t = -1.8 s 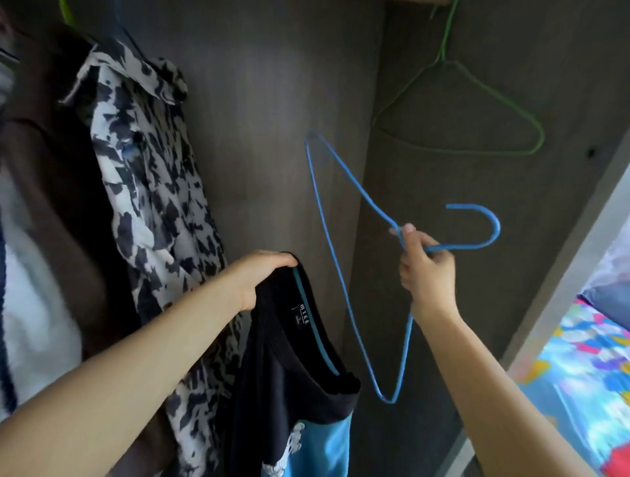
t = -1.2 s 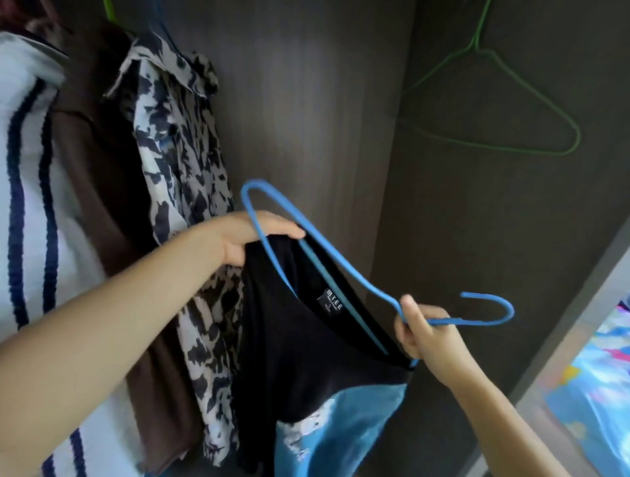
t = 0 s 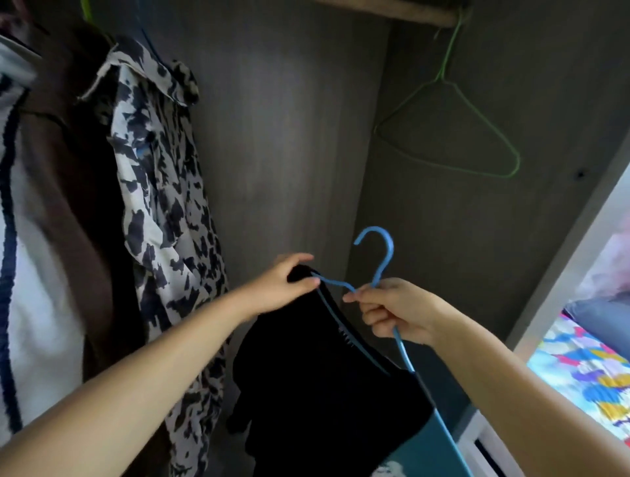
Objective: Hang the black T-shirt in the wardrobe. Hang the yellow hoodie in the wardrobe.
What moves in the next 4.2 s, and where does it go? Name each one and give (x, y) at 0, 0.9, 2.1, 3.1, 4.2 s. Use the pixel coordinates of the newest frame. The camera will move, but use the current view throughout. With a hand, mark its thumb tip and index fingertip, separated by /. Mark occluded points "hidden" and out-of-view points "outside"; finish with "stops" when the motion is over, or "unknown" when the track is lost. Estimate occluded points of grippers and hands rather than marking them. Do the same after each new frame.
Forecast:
black T-shirt with blue sleeves: (325, 393) (257, 246) (214, 275) stops
blue hanger: (362, 287) outside hidden hidden hidden
left hand: (316, 281)/(315, 259) (222, 73)/(228, 53) (457, 328)/(475, 319) outside outside
right hand: (353, 297)/(348, 297) (196, 17)/(188, 29) (498, 331)/(491, 338) unknown

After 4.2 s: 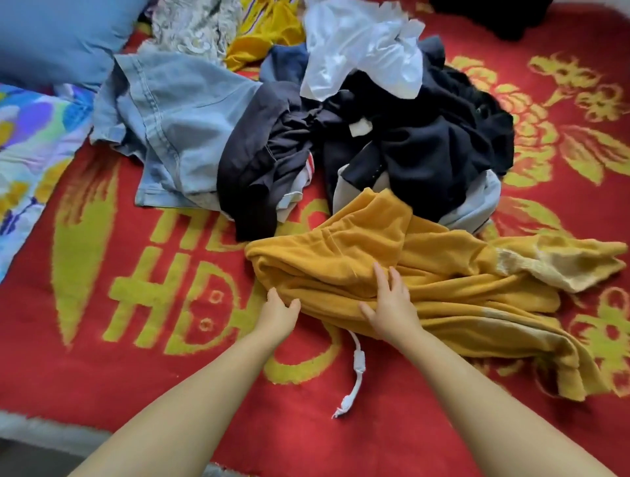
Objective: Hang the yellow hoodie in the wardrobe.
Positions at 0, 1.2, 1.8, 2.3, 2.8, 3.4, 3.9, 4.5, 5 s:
yellow hoodie: (413, 280) outside hidden hidden hidden hidden hidden hidden hidden

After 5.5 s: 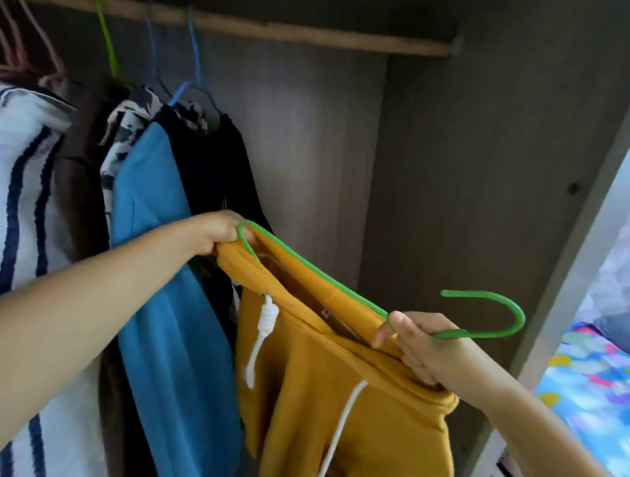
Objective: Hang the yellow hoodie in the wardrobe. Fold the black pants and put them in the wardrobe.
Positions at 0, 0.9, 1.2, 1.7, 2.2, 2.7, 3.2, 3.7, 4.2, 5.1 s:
yellow hoodie: (340, 379) (365, 359) (363, 333) (324, 257) (244, 228) (234, 256) (230, 272) (230, 272) hidden hidden
green hanger: (369, 303) (367, 259) (347, 209) (290, 102) (236, 78) (231, 88) (231, 88) hidden hidden hidden
left hand: (245, 244)/(252, 239) (279, 245)/(287, 243) (349, 234)/(351, 240) (336, 166)/(314, 139) (240, 139)/(250, 131) (220, 148)/(218, 94) (302, 316)/(318, 285) outside unknown
right hand: (388, 310)/(368, 341) (356, 268)/(347, 282) (335, 204)/(334, 206) (286, 130)/(283, 113) (232, 102)/(238, 96) (257, 112)/(272, 95) (386, 304)/(389, 269) outside unknown

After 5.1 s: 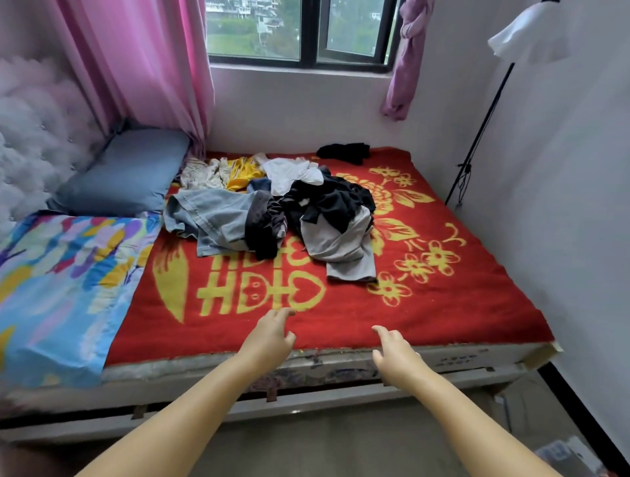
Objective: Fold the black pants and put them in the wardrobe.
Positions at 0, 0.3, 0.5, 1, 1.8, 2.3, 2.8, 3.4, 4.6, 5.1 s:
black pants: (330, 202) (330, 202) (330, 202) (330, 202) (323, 216) (309, 240) (313, 257) (295, 274) (280, 214) (290, 175)
left hand: (292, 326)/(293, 306) (306, 282)/(307, 268) (316, 265)/(314, 252) (325, 242)/(325, 233) (317, 234)/(318, 236) (305, 266)/(311, 268) (286, 277)/(279, 273) (260, 301)/(248, 308) (253, 186)/(251, 185) (256, 122)/(262, 121)
right hand: (373, 346)/(372, 322) (367, 301)/(367, 286) (372, 276)/(370, 267) (348, 232)/(348, 224) (317, 253)/(315, 250) (318, 257)/(323, 264) (323, 274)/(319, 279) (297, 256)/(294, 256) (297, 172)/(291, 169) (301, 105)/(302, 115)

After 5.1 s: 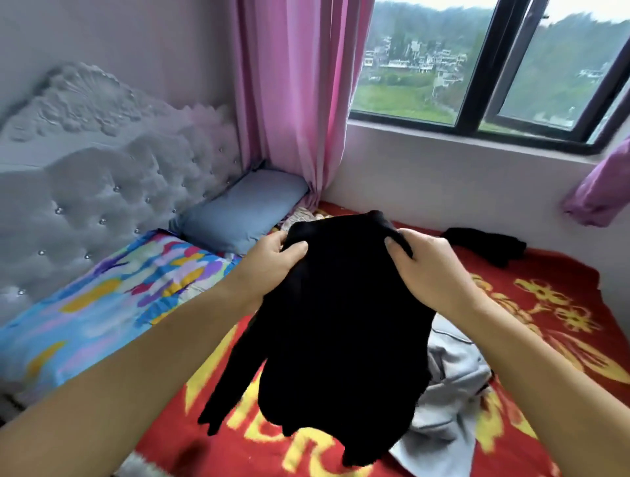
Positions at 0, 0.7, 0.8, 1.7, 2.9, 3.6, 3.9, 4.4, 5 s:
black pants: (340, 329) (353, 378) (354, 370) (308, 326) (258, 445) (264, 450) (249, 418) (247, 426) (237, 422)
left hand: (304, 245)/(311, 248) (335, 283)/(358, 209) (341, 278)/(345, 253) (248, 197)/(255, 194) outside outside outside/(273, 467) outside/(187, 469) (197, 463)/(208, 476)
right hand: (387, 236)/(388, 249) (361, 293)/(333, 281) (363, 285)/(336, 262) (371, 364)/(376, 362) outside/(350, 469) (387, 411)/(391, 406) (293, 342)/(306, 331) outside (259, 476)/(253, 466)

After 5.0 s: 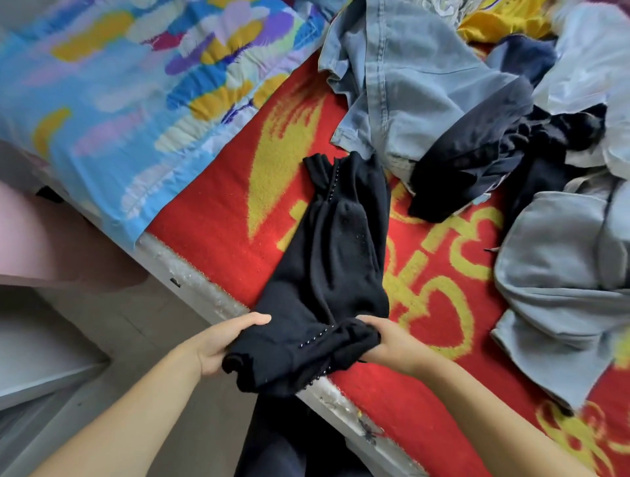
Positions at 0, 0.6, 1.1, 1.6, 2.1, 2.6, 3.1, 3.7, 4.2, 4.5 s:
black pants: (323, 280) (344, 239) (343, 242) (334, 252) (333, 254) (336, 254) (340, 225) (79, 470) outside outside
left hand: (274, 320)/(286, 332) (331, 314)/(350, 263) (296, 293)/(330, 274) (305, 207)/(317, 204) (324, 245)/(324, 223) (297, 314)/(319, 260) (302, 247)/(321, 210) outside outside outside
right hand: (351, 349)/(342, 334) (334, 313)/(335, 263) (352, 304)/(333, 274) (358, 216)/(357, 203) (340, 246)/(346, 226) (357, 314)/(339, 261) (366, 250)/(352, 210) (171, 453)/(70, 442) outside outside

